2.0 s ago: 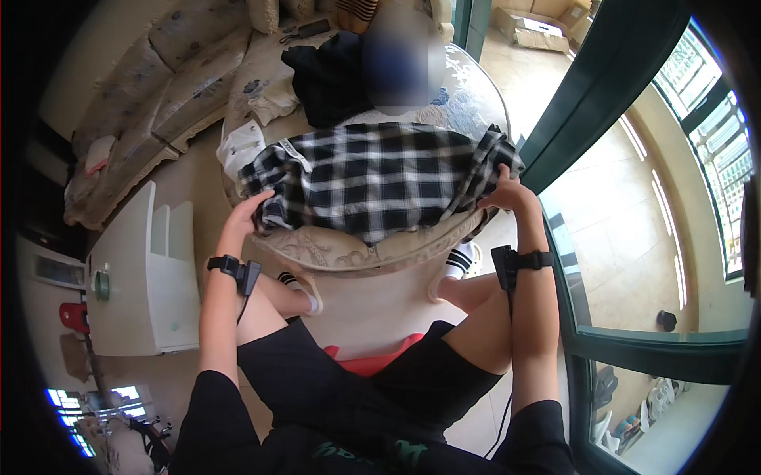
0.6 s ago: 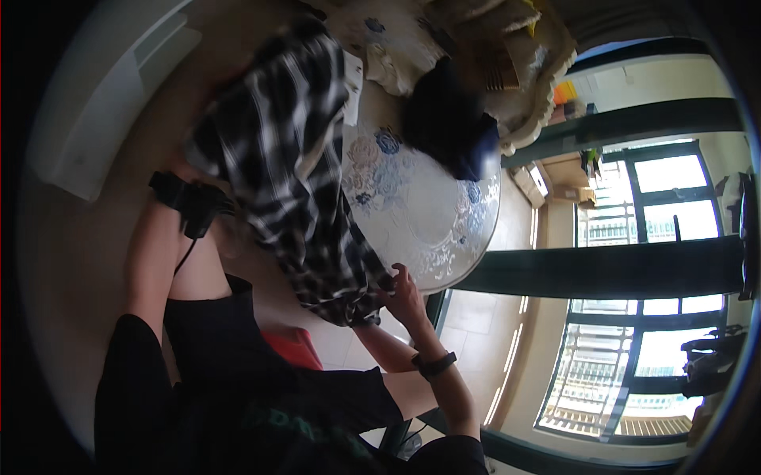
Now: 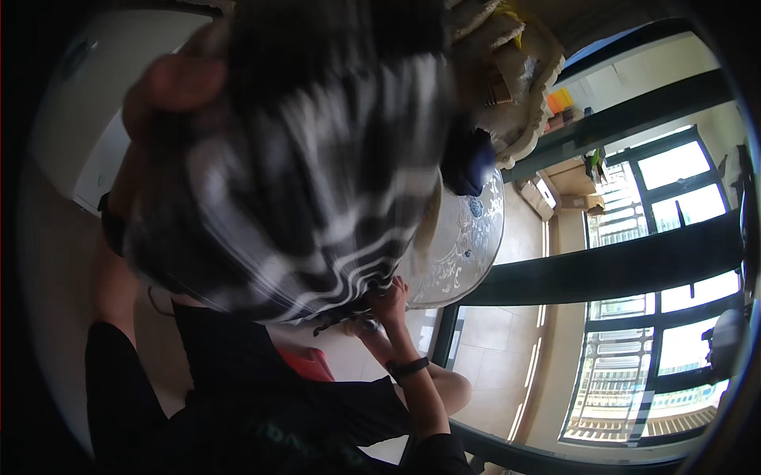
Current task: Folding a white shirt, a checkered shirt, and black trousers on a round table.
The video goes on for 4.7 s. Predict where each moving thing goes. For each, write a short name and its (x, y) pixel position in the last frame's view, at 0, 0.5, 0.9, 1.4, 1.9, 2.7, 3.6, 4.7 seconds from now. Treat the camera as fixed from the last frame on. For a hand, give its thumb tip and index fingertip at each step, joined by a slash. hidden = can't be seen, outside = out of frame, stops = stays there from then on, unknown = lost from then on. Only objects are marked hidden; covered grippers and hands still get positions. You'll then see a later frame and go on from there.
black-and-white checkered garment: (303, 196) (302, 197) (418, 195) (369, 193) (366, 200) (395, 211) (409, 210) (436, 222)
left hand: (280, 125)/(310, 81) (181, 86)/(208, 46) (297, 108)/(296, 101) (267, 164)/(256, 174) (277, 148)/(258, 138) (321, 134)/(311, 119) (310, 182)/(292, 154) (367, 162)/(358, 136)
right hand: (370, 290)/(378, 279) (444, 325)/(446, 321) (546, 243)/(554, 235) (450, 232)/(465, 229) (426, 261)/(446, 250) (389, 262)/(402, 250) (390, 246)/(394, 242) (349, 221)/(357, 186)

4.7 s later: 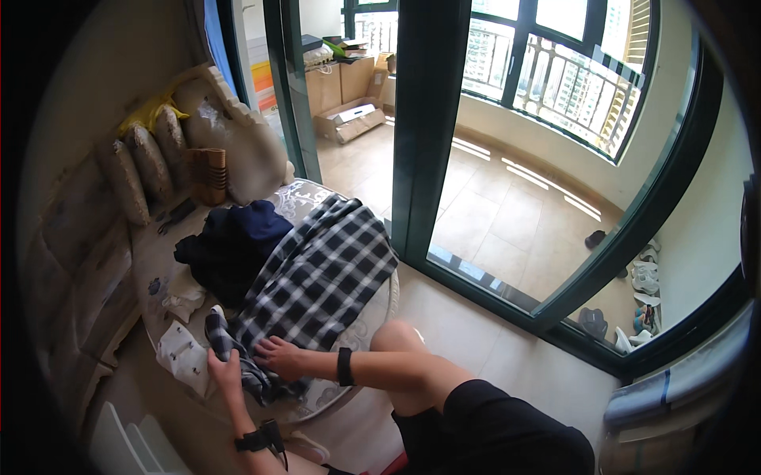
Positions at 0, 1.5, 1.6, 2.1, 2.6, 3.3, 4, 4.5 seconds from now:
black-and-white checkered garment: (309, 291) (318, 284) (314, 286) (318, 278) (320, 265) (311, 260) (326, 249) (326, 257)
left hand: (232, 350)/(213, 345) (252, 349)/(248, 349) (247, 352)/(242, 357) (247, 346)/(238, 348) (237, 341)/(222, 336) (247, 313)/(222, 305) (319, 302)/(324, 287) (266, 303)/(264, 301)
right hand: (283, 375)/(255, 357) (276, 374)/(262, 370) (277, 384)/(266, 380) (283, 385)/(275, 383) (303, 333)/(281, 301) (317, 312)/(298, 286) (317, 271)/(324, 272) (312, 290)/(321, 285)

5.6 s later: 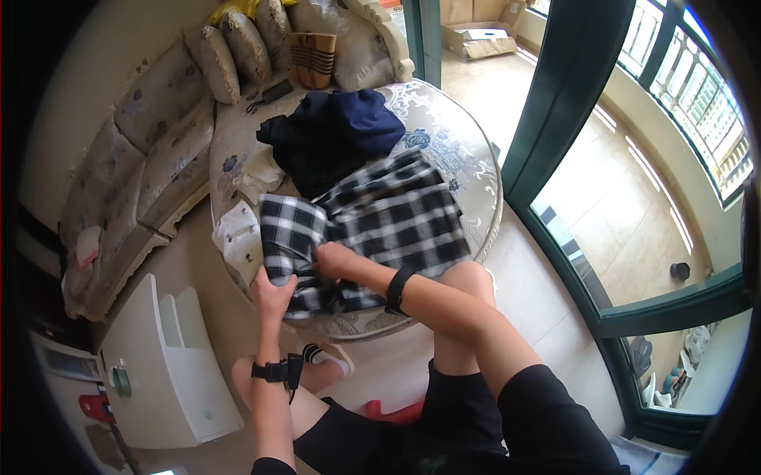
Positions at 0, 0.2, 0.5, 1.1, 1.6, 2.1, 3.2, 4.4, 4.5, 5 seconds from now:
black-and-white checkered garment: (357, 232) (353, 245) (368, 243) (363, 258) (358, 267) (341, 268) (312, 248) (297, 260) (277, 262) (223, 284)
left hand: (294, 276)/(273, 266) (296, 280)/(285, 264) (333, 272)/(330, 262) (310, 259)/(306, 270) (328, 262)/(325, 258) (330, 272)/(327, 261) (322, 257)/(307, 233) (308, 256)/(316, 248) (318, 250)/(326, 244) (311, 243)/(309, 229)
right hand: (317, 270)/(324, 270) (313, 286)/(316, 286) (336, 292)/(322, 282) (360, 256)/(370, 260) (343, 271)/(366, 267) (347, 271)/(356, 253) (353, 286)/(356, 282) (374, 258)/(376, 253) (380, 255)/(381, 249) (384, 251)/(385, 245)

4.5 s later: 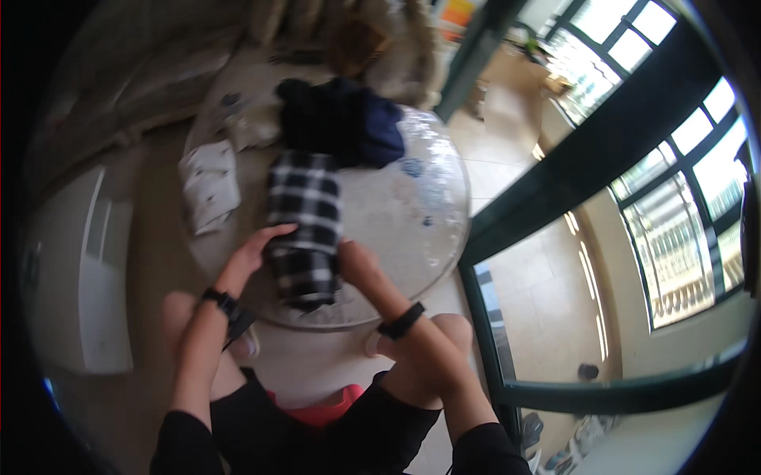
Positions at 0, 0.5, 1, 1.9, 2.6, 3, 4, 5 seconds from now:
black-and-white checkered garment: (303, 226) (265, 217) (184, 137) (212, 176) (218, 179) stops
black trousers: (319, 119) (319, 119) (319, 119) (319, 119) (319, 119) (315, 128) (232, 235) (203, 232)
left hand: (297, 228)/(301, 225) (295, 218)/(296, 204) (182, 152)/(187, 141) (190, 178)/(173, 172) (303, 177)/(302, 149) (296, 172)/(297, 159) (189, 191)/(220, 179) (155, 184)/(185, 164)
right hand: (345, 256)/(347, 251) (350, 254)/(352, 249) (332, 252)/(338, 251) (304, 257)/(308, 252) (285, 261)/(288, 257) (282, 266)/(284, 255) (278, 251)/(275, 231) (248, 288)/(241, 252)

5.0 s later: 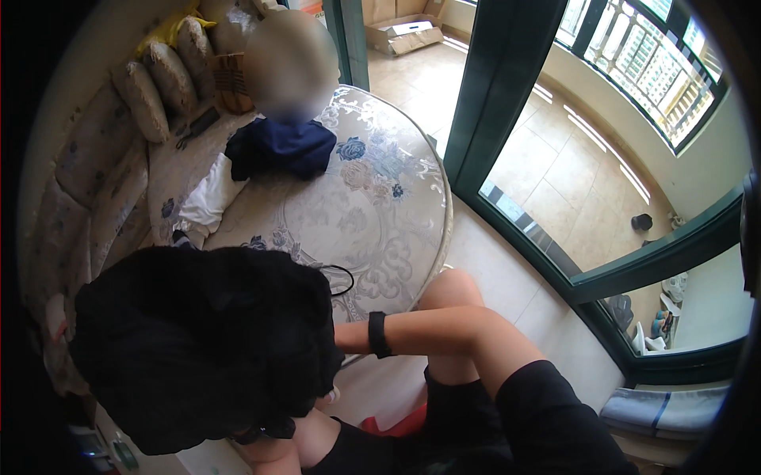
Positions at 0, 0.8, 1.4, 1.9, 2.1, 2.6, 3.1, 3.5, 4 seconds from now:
black trousers: (208, 344) (215, 368) (225, 343) (340, 250) (333, 254) (334, 259) (320, 267) (324, 276) (323, 261)
left hand: (147, 335)/(155, 304) (137, 321)/(144, 286) (115, 318)/(119, 277) (225, 314)/(231, 317) (236, 313)/(235, 321) (265, 306)/(255, 288) (222, 290)/(220, 279) (193, 266)/(190, 257) (196, 287)/(185, 274)
right hand: (277, 361)/(250, 336) (360, 431)/(302, 402) (357, 258)/(352, 247) (422, 222)/(420, 191) (421, 225)/(417, 200) (302, 263)/(318, 226) (300, 295)/(313, 286) (296, 382)/(298, 364) (323, 286)/(312, 274)

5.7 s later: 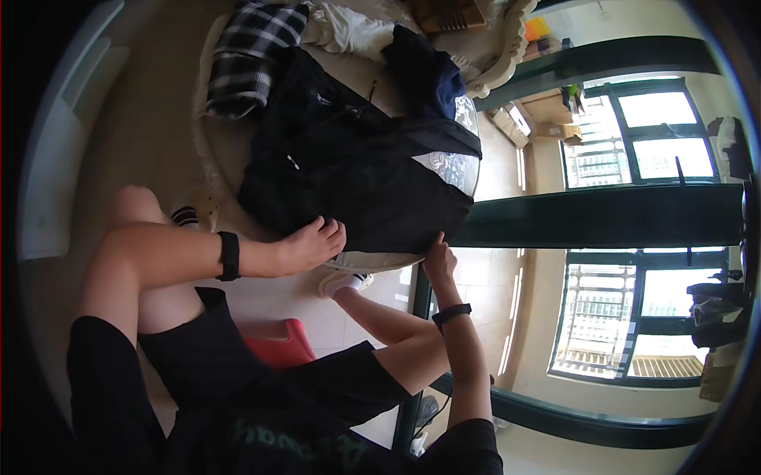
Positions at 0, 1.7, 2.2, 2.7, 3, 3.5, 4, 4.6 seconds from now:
black trousers: (351, 172) (347, 202) (346, 200) (337, 196) (350, 189) (347, 189) (350, 195) (327, 202)
left hand: (318, 252)/(341, 233) (332, 121)/(336, 105) (335, 93)/(337, 86) (313, 118)/(329, 97) (286, 191)/(266, 195) (265, 260)/(245, 245) (260, 273)/(263, 267) (254, 273)/(260, 266)
right hand: (432, 248)/(441, 238) (446, 206)/(445, 211) (439, 207)/(436, 215) (433, 245)/(444, 227) (451, 229)/(454, 228) (453, 224)/(455, 224) (469, 184)/(474, 178) (373, 111)/(384, 110)

